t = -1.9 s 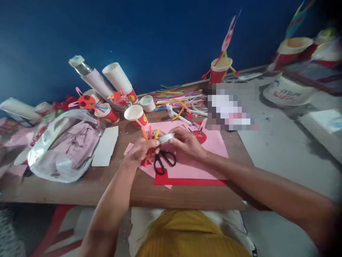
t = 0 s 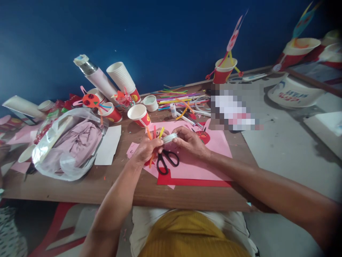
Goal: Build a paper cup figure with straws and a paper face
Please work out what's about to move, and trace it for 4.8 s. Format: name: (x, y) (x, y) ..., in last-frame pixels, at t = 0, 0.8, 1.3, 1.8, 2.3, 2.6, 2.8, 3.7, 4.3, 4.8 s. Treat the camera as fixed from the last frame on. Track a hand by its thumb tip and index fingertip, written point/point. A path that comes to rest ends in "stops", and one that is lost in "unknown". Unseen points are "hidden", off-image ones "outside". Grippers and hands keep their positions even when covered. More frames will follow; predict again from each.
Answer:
clear tape roll: (169, 138) (171, 135) (172, 132) (171, 135) (172, 137) (174, 135) (174, 134) (173, 139) stops
left hand: (164, 142)/(166, 140) (170, 141)/(167, 135) (167, 140)/(169, 131) (172, 141)/(168, 139) (167, 135)/(167, 140) (173, 142)/(173, 137) (175, 143)/(176, 136) (173, 141)/(172, 141) (177, 143)/(176, 141) (174, 142)/(173, 141)
right hand: (173, 140)/(173, 136) (177, 136)/(173, 129) (181, 127)/(176, 134) (177, 135)/(172, 127) (176, 135)/(174, 132) (178, 132)/(173, 135) (177, 133)/(170, 132) (176, 138)/(172, 134) (177, 137)/(175, 132) (177, 138)/(176, 133)

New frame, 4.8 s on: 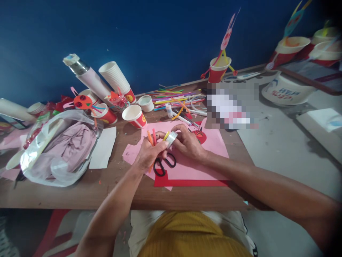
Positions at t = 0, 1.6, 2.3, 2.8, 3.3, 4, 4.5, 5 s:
clear tape roll: (170, 139) (172, 137) (172, 140) (170, 142) (173, 137) (177, 127) hidden hidden
bunch of orange and yellow straws: (154, 141) (153, 143) (153, 144) (154, 143) (153, 144) (138, 142) (146, 141) (149, 138)
left hand: (170, 143)/(169, 142) (166, 142)/(169, 141) (168, 141)/(168, 139) (167, 146)/(166, 145) (166, 142)/(167, 140) (148, 129)/(152, 124) (156, 135)/(159, 129) (165, 140)/(162, 125)
right hand: (173, 139)/(172, 134) (173, 136)/(172, 134) (174, 139)/(170, 134) (171, 142)/(172, 138) (174, 137)/(172, 137) (178, 130)/(177, 130) unknown

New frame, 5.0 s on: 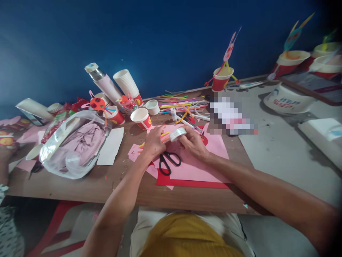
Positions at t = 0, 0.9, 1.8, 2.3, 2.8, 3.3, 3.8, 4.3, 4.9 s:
clear tape roll: hidden (175, 134) (169, 150) (170, 150) (169, 154) (169, 150) (169, 152) (170, 149) (169, 148)
left hand: (169, 141)/(167, 127) (165, 144)/(170, 144) (165, 152)/(165, 150) (166, 152)/(167, 151) (166, 155)/(164, 158) (162, 157)/(166, 155) (166, 156)/(167, 156) (167, 152)/(167, 151) (167, 152)/(166, 151)

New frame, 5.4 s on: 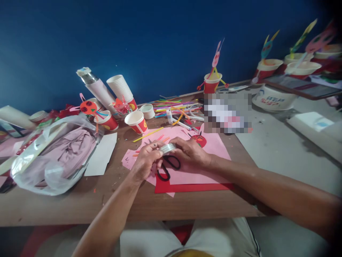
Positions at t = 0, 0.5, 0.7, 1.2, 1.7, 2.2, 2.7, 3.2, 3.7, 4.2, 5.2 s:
right hand: (171, 157)/(169, 150) (171, 155)/(166, 146) (171, 155)/(167, 147) (174, 148)/(170, 144) (173, 155)/(169, 147) (172, 154)/(169, 147) (175, 151)/(168, 144) (172, 153)/(168, 145) (174, 155)/(168, 145) (173, 150)/(170, 145) (172, 152)/(168, 147)

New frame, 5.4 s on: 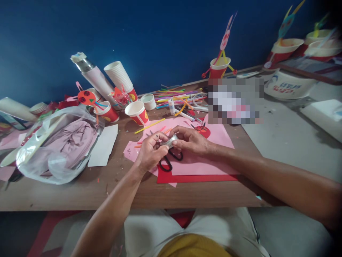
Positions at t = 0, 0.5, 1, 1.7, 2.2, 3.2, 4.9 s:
left hand: (169, 148)/(168, 145) (167, 146)/(168, 142) (169, 145)/(167, 144) (172, 143)/(171, 131) (175, 145)/(175, 135) (176, 146)/(176, 137) (165, 143)/(169, 138)
right hand: (174, 143)/(170, 140) (176, 139)/(170, 138) (175, 141)/(170, 139) (178, 136)/(172, 135) (176, 141)/(172, 134) (180, 140)/(173, 138) (173, 143)/(168, 133)

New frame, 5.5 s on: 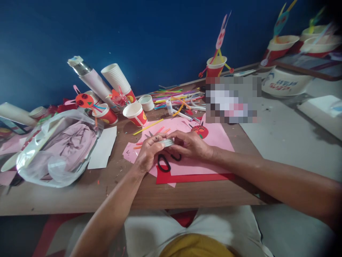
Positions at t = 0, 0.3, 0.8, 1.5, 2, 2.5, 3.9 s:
clear tape roll: (167, 143) (165, 139) (167, 135) (166, 133) (163, 119) (158, 117) (164, 121)
left hand: (165, 144)/(165, 146) (163, 142)/(168, 140) (163, 144)/(171, 139) (161, 136)/(167, 138) (158, 115)/(165, 119) (152, 121)/(158, 117) (158, 123)/(166, 120)
right hand: (170, 147)/(165, 137) (172, 142)/(165, 135) (174, 132)/(167, 133) (173, 130)/(168, 134) (168, 112)/(164, 117) (162, 105)/(161, 114) (160, 112)/(156, 116)

